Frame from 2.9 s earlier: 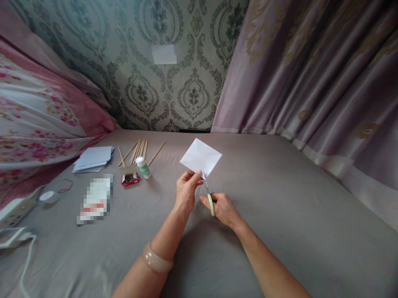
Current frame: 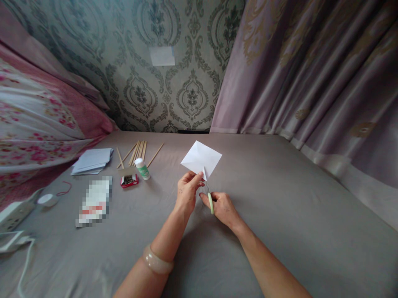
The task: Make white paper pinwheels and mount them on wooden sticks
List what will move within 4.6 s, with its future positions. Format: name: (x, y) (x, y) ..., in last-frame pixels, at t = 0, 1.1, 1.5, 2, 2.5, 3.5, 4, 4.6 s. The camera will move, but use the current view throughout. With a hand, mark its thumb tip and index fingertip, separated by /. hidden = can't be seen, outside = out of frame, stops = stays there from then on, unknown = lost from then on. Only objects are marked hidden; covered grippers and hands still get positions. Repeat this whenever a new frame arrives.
white paper square: (201, 159) (197, 158) (194, 160) (201, 165) (207, 169) (210, 176) (215, 183) (214, 189)
green-handled scissors: (210, 195) (210, 202) (242, 189) (256, 191) (257, 190) (254, 196) (262, 202) (262, 202)
left hand: (204, 174)/(201, 178) (201, 172)/(197, 177) (196, 174)/(192, 178) (196, 176)/(194, 180) (198, 177)/(198, 178) (200, 179)/(200, 177) (204, 184)/(203, 182) (202, 189)/(201, 186)
right hand: (200, 197)/(210, 208) (202, 208)/(213, 214) (233, 191)/(244, 201) (247, 193)/(260, 197) (247, 189)/(259, 196) (247, 181)/(247, 184) (224, 186)/(224, 185) (225, 190)/(223, 188)

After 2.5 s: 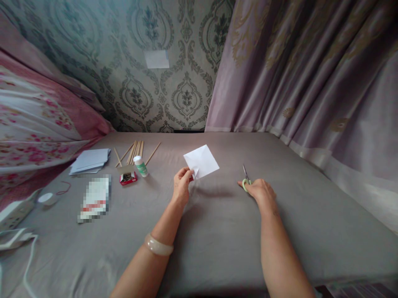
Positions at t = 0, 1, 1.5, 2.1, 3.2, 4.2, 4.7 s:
white paper square: (201, 161) (205, 169) (210, 176) (209, 182) (212, 186) stops
green-handled scissors: (247, 180) (243, 184) (253, 189) stops
green and white glue stick: (141, 166) (141, 166) (141, 166) (141, 166) (140, 166) (166, 159) (208, 171)
left hand: (194, 171)/(194, 172) (196, 173)/(196, 172) (200, 178)/(199, 177) (199, 183)/(198, 181) (144, 173)/(130, 168) (172, 163)/(168, 162) (212, 173)/(208, 173)
right hand: (240, 181)/(251, 188) (240, 174)/(239, 177) (218, 180)/(219, 179) (219, 183)/(218, 182) (227, 183)/(228, 184) (240, 171)/(238, 172) (213, 179)/(212, 173)

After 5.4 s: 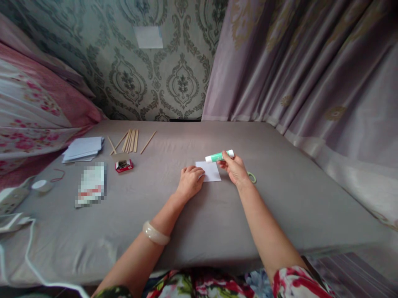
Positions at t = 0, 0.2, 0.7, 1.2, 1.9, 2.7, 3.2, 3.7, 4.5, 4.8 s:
green and white glue stick: (219, 156) (215, 157) (208, 161) (208, 162) (210, 162) (210, 159) (211, 160) (214, 158) (209, 163) (210, 161)
right hand: (220, 151)/(223, 155) (213, 155)/(218, 156) (204, 163)/(207, 159) (204, 165)/(206, 160) (207, 163)/(209, 160) (206, 161)/(209, 159) (207, 162)/(209, 158) (209, 161)/(212, 156) (206, 166)/(206, 159) (206, 165)/(207, 158)

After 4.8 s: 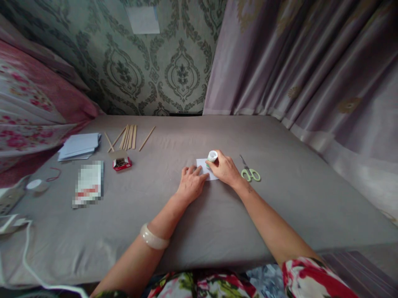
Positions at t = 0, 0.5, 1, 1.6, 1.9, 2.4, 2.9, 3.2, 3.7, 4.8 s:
green and white glue stick: (211, 159) (213, 159) (230, 146) (231, 157) (221, 157) (214, 157) (214, 159) (212, 160) (236, 140) (146, 152)
left hand: (205, 179)/(210, 177) (205, 179)/(209, 176) (201, 161)/(200, 159) (207, 174)/(209, 173) (207, 177)/(211, 175) (206, 178)/(211, 176) (206, 178)/(211, 177) (206, 178)/(211, 177) (206, 175)/(209, 174) (160, 155)/(159, 156)
right hand: (207, 163)/(209, 155) (209, 162)/(211, 155) (235, 148)/(234, 151) (232, 151)/(233, 153) (214, 157)/(217, 152) (208, 158)/(209, 152) (207, 161)/(208, 155) (208, 163)/(206, 155) (240, 141)/(243, 138) (215, 167)/(214, 167)

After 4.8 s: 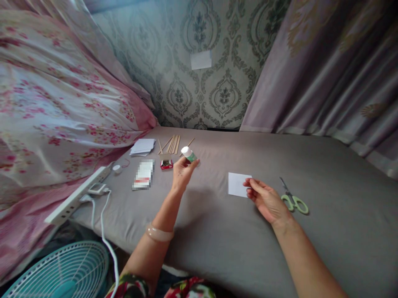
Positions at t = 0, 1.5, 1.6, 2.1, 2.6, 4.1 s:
green and white glue stick: (190, 156) (179, 155) stops
left hand: (199, 160)/(197, 161) (183, 162)/(179, 159) (183, 163)/(178, 161) (220, 183)/(221, 184) (226, 186)/(234, 186) (237, 191)/(236, 194)
right hand: (249, 181)/(248, 181) (264, 173)/(264, 178) (266, 173)/(265, 178) (247, 185)/(248, 183) (236, 194)/(237, 190) (244, 192)/(241, 194)

